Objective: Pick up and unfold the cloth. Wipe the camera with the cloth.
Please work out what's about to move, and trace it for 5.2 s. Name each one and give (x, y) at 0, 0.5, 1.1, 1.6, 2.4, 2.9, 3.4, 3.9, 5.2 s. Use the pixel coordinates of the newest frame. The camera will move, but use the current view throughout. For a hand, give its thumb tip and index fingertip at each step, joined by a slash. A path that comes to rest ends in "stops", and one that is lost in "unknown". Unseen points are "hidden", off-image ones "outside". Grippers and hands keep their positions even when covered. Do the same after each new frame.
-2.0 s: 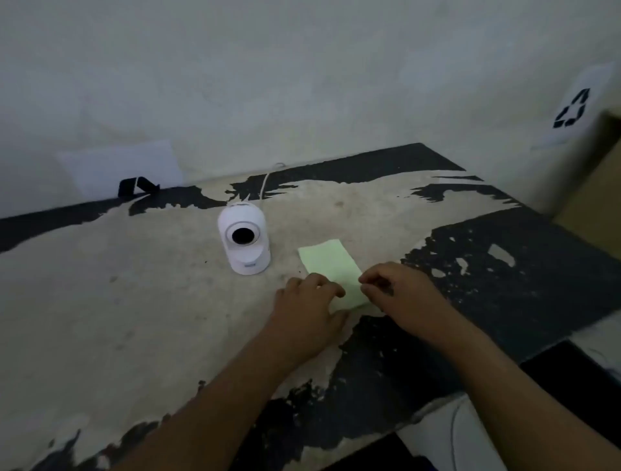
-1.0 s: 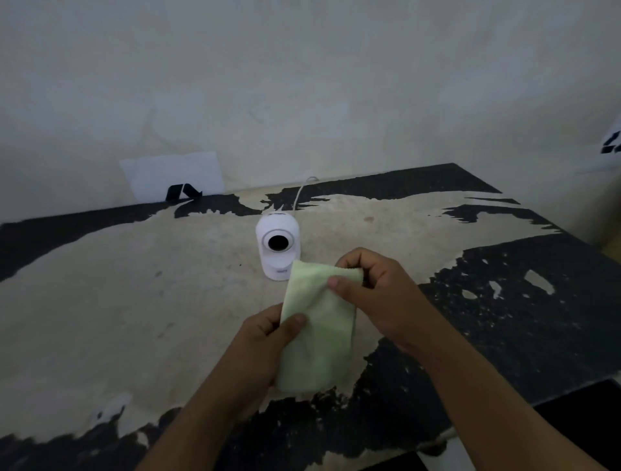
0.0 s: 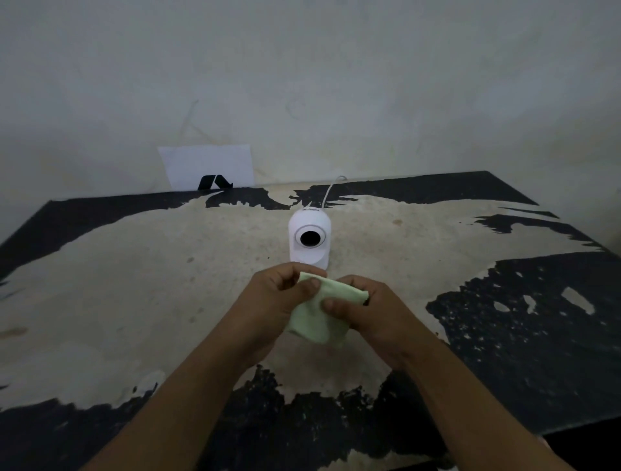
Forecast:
light green cloth: (322, 307) (356, 245) (322, 218) (326, 225) (330, 251) (308, 274) (269, 241) (293, 225) (293, 249)
left hand: (316, 281)/(327, 279) (310, 274)/(281, 232) (315, 267)/(290, 235) (315, 266)/(288, 234) (315, 266)/(289, 233) (292, 259)/(297, 261) (264, 242)/(265, 239) (298, 234)/(294, 211) (309, 247)/(299, 233)
right hand: (320, 307)/(321, 294) (362, 241)/(355, 230) (323, 233)/(329, 208) (324, 235)/(332, 207) (322, 265)/(331, 236) (315, 262)/(303, 257) (325, 224)/(328, 214) (326, 223)/(322, 218) (324, 224)/(324, 219)

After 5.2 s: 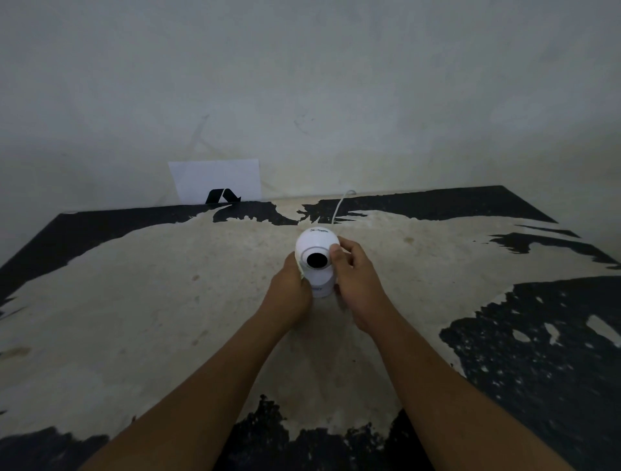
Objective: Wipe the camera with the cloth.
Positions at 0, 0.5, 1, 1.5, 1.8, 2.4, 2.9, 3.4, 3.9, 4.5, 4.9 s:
light green cloth: (300, 269) (304, 306) (352, 227) (306, 238) (322, 230) (318, 230) (294, 238) (348, 262) (323, 302) (306, 273) (328, 291)
left hand: (316, 268)/(306, 253) (297, 285)/(319, 281) (295, 247)/(294, 231) (329, 287)/(307, 247) (332, 282)/(307, 250) (333, 283)/(296, 252) (322, 277)/(303, 251) (327, 286)/(299, 249) (305, 287)/(308, 282) (299, 261)/(293, 265) (327, 271)/(298, 257)
right hand: (333, 245)/(333, 239) (347, 237)/(339, 234) (364, 220)/(367, 224) (308, 246)/(300, 231) (300, 246)/(317, 222) (298, 228)/(314, 225) (279, 247)/(289, 233) (342, 264)/(338, 260) (324, 284)/(317, 287) (324, 228)/(320, 227) (326, 229)/(322, 227)

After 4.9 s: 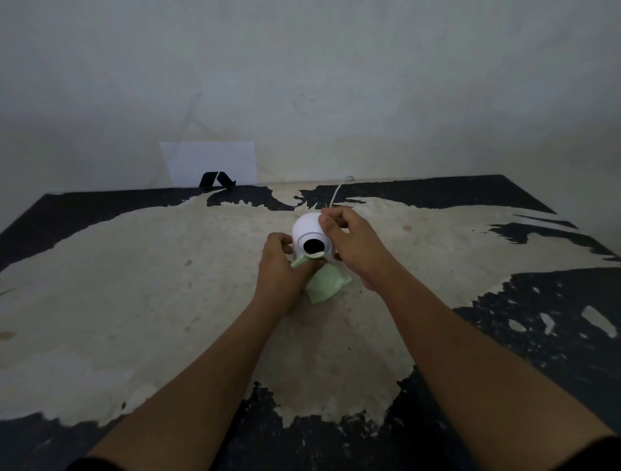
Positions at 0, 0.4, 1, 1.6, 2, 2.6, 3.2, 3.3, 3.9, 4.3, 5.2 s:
light green cloth: (324, 278) (311, 274) (338, 274) (329, 282) (301, 277) (323, 281) (294, 283) (288, 283) (332, 281) (287, 282) (324, 283)
left hand: (324, 258)/(294, 243) (308, 256)/(292, 244) (329, 253)/(294, 241) (320, 259)/(295, 240) (294, 261)/(289, 269) (281, 245)/(290, 241) (303, 219)/(316, 214) stops
right hand: (324, 215)/(320, 212) (323, 215)/(319, 214) (323, 216)/(320, 213) (323, 216)/(320, 212) (323, 216)/(322, 210) (332, 278)/(339, 282) (294, 273)/(332, 239) (288, 266)/(336, 238) (330, 272)/(332, 243) (290, 272)/(331, 249) (316, 277)/(332, 251)

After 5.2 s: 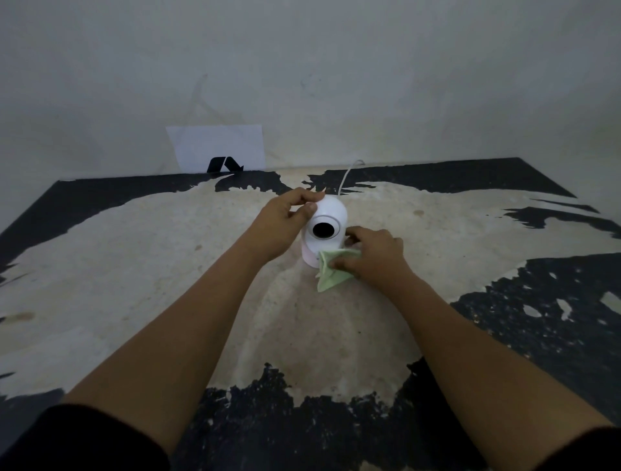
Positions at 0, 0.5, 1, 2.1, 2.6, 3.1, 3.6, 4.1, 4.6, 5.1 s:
light green cloth: (334, 268) (303, 264) (331, 264) (334, 249) (332, 237) (336, 242) (308, 236) (338, 236) (326, 189) (330, 194)
left hand: (313, 203)/(324, 198) (312, 204)/(323, 198) (326, 267)/(315, 222) (325, 234)/(312, 201) (319, 227)/(313, 205) (328, 229)/(312, 206) (302, 233)/(304, 202) (330, 229)/(309, 201) (312, 187)/(318, 189) (324, 203)/(308, 182)
right hand: (326, 262)/(342, 236) (308, 256)/(341, 243) (329, 253)/(327, 259) (337, 197)/(329, 197) (337, 198)/(329, 197) (337, 197)/(330, 197) (337, 197)/(330, 197) (338, 197)/(330, 198) (335, 203)/(332, 182) (338, 200)/(333, 191)

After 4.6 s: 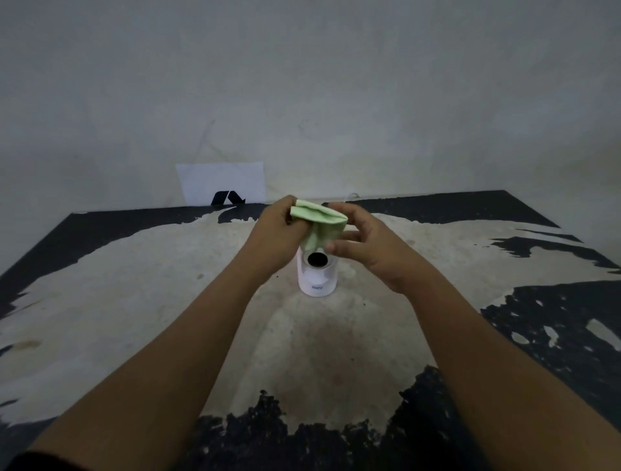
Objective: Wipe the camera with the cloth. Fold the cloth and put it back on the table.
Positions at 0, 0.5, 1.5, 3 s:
light green cloth: (318, 222) (324, 227) (323, 231) (342, 318)
left hand: (306, 221)/(311, 223) (318, 235)/(303, 215) (319, 237)/(323, 219) (329, 308)/(352, 308)
right hand: (326, 236)/(324, 216) (331, 232)/(326, 224) (347, 197)/(334, 204) (343, 335)/(342, 310)

